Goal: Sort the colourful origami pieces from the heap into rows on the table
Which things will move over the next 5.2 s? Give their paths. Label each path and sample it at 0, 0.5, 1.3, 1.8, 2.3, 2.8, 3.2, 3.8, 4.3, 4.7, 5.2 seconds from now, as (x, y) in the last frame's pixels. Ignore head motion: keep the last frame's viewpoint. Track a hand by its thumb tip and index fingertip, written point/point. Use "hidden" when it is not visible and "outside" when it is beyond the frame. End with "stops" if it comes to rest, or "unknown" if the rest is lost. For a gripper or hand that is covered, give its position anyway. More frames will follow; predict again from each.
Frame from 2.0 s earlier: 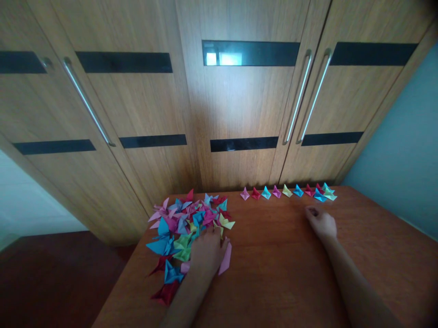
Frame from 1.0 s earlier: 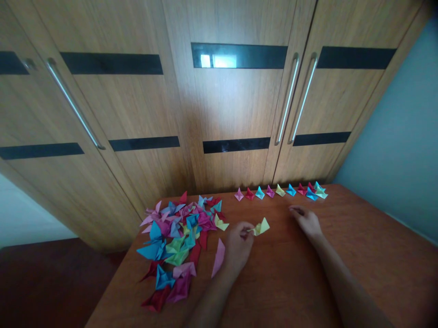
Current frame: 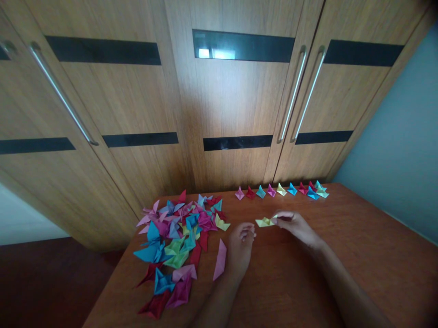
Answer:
yellow origami boat: (265, 221) (307, 199) (303, 194) stops
yellow origami boat: (222, 223) (222, 223) (222, 223) (222, 223) (222, 223) (222, 223) (222, 223) (222, 223) (233, 225) (242, 227) (247, 236)
left hand: (252, 229)/(255, 228) (260, 235)/(264, 235) (261, 236)/(266, 238) (260, 238)/(266, 239) (260, 239)/(266, 239) (259, 238)/(266, 238) (260, 240)/(266, 238) (232, 229)/(231, 223) (223, 226)/(226, 229) (232, 236)/(239, 238) (235, 239)/(241, 237)
right hand: (274, 220)/(272, 221) (310, 205)/(314, 205) (305, 199)/(309, 202) (303, 198)/(308, 202) (303, 199)/(308, 201) (304, 199)/(310, 202) (281, 211)/(283, 214) (270, 216)/(271, 220) (270, 216)/(270, 219) (265, 217)/(260, 220) (256, 236)/(252, 234)

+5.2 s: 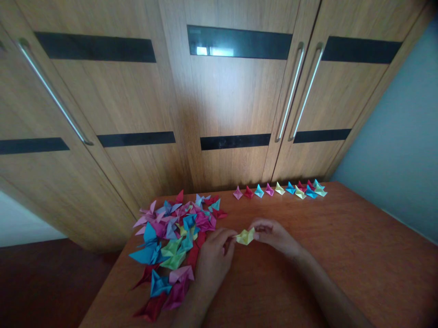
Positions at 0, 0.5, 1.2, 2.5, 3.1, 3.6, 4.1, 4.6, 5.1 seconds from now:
yellow origami boat: (245, 237) (244, 236) (297, 202) (289, 195) stops
magenta origami boat: (203, 220) (203, 220) (203, 220) (203, 220) (203, 220) (203, 220) (203, 220) (206, 223) (251, 238)
left hand: (232, 240)/(239, 238) (238, 240)/(240, 238) (255, 257)/(262, 257) (255, 262)/(263, 261) (256, 263)/(264, 263) (252, 258)/(261, 255) (198, 228)/(204, 225) (193, 227)/(201, 226) (240, 244)/(247, 241)
right hand: (254, 236)/(250, 234) (253, 234)/(251, 235) (300, 206)/(302, 209) (291, 201)/(296, 203) (291, 199)/(295, 202) (276, 215)/(278, 218) (273, 218)/(273, 222) (273, 218)/(273, 221) (257, 237)/(250, 230)

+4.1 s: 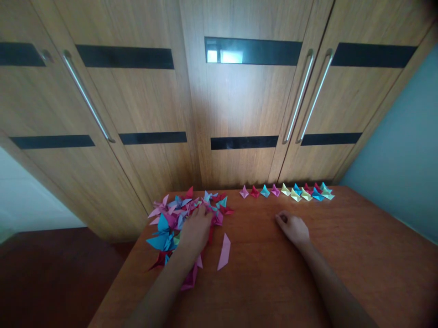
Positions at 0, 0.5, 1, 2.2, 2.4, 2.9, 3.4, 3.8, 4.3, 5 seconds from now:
magenta origami boat: (216, 217) (214, 217) (256, 233) (252, 232) (256, 225) (289, 205) (285, 196) stops
left hand: (206, 220)/(212, 218) (202, 219)/(209, 219) (246, 237)/(252, 235) (246, 232)/(247, 232) (246, 233)/(250, 233) (260, 252)/(268, 254) (261, 254)/(268, 254) (261, 255)/(268, 255) (259, 253)/(267, 253) (201, 223)/(200, 219)
right hand: (278, 216)/(278, 220) (278, 217)/(278, 220) (261, 232)/(256, 225) (258, 230)/(257, 233) (267, 224)/(266, 226) (288, 208)/(293, 210) (286, 201)/(291, 203) (284, 202)/(290, 204) (276, 211)/(277, 215) (272, 212)/(272, 217)

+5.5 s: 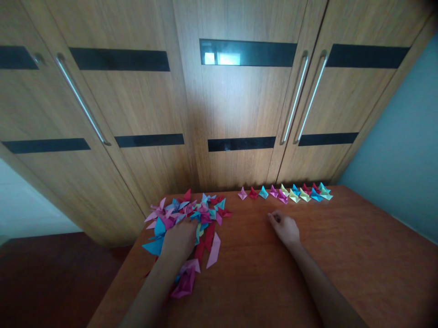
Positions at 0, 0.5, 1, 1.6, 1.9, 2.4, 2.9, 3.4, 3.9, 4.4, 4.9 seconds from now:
blue origami boat: hidden (206, 222) (252, 241) (247, 234) (247, 236) (272, 211) (278, 208) (272, 198) stops
left hand: (193, 230)/(195, 230) (202, 228)/(205, 227) (242, 242)/(250, 238) (240, 237)/(241, 233) (240, 238)/(243, 236) (248, 247)/(253, 244) (249, 250)/(257, 250) (248, 251)/(256, 249) (248, 252)/(256, 249) (248, 253)/(256, 248) (206, 217)/(211, 215)
right hand: (270, 215)/(271, 220) (270, 215)/(272, 221) (260, 227)/(255, 228) (254, 234)/(252, 234) (253, 237)/(254, 238) (277, 216)/(276, 216) (281, 214)/(284, 215) (276, 204)/(279, 206) (276, 205)/(278, 207) (264, 222)/(265, 225) (264, 222)/(265, 225)

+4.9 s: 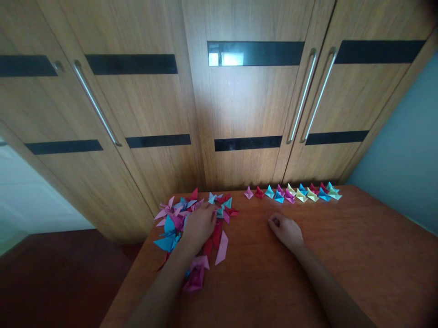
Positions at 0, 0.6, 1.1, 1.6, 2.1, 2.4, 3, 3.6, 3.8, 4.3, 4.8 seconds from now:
magenta origami boat: hidden hidden (254, 225) (259, 236) (257, 233) (256, 235) (273, 212) (270, 200) stops
left hand: (214, 215)/(218, 213) (205, 218)/(210, 220) (242, 230)/(248, 226) (251, 238)/(255, 236) (252, 235)/(253, 232) (251, 234)/(252, 235) (252, 237)/(255, 236) (252, 240)/(257, 238) (252, 240)/(257, 237) (244, 229)/(246, 223) (217, 211)/(219, 211)
right hand: (271, 221)/(272, 224) (271, 220)/(272, 223) (270, 221)/(269, 224) (262, 232)/(261, 232) (263, 231)/(260, 230) (261, 236)/(261, 236) (277, 215)/(278, 216) (270, 204)/(274, 206) (269, 203)/(273, 204) (269, 219)/(272, 223) (269, 221)/(270, 225)

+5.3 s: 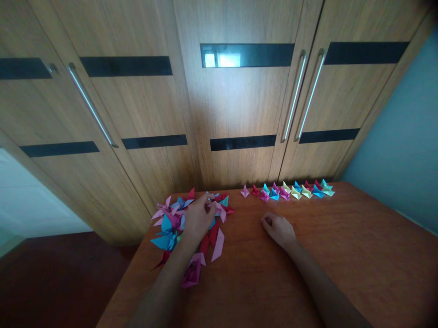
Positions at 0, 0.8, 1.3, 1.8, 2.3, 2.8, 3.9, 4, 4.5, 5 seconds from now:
pink origami boat: (219, 210) (247, 221) (251, 220) (255, 203) (255, 196) stops
light turquoise origami boat: (199, 233) (199, 233) (199, 233) (199, 233) (199, 233) (199, 233) (199, 233) (201, 234) (236, 222) (255, 218)
left hand: (214, 205)/(216, 201) (242, 226)/(245, 224) (243, 225)/(247, 221) (255, 202)/(254, 205) (257, 199)/(256, 201) (250, 210)/(252, 205) (198, 228)/(205, 230) (199, 225)/(206, 227) (226, 222)/(230, 222) (248, 223)/(252, 223)
right hand: (264, 220)/(264, 222) (255, 219)/(252, 219) (260, 214)/(256, 219) (265, 215)/(262, 218) (264, 215)/(261, 218) (264, 215)/(261, 219) (263, 219)/(260, 221) (263, 219)/(260, 221) (252, 222)/(248, 214) (262, 211)/(257, 214)

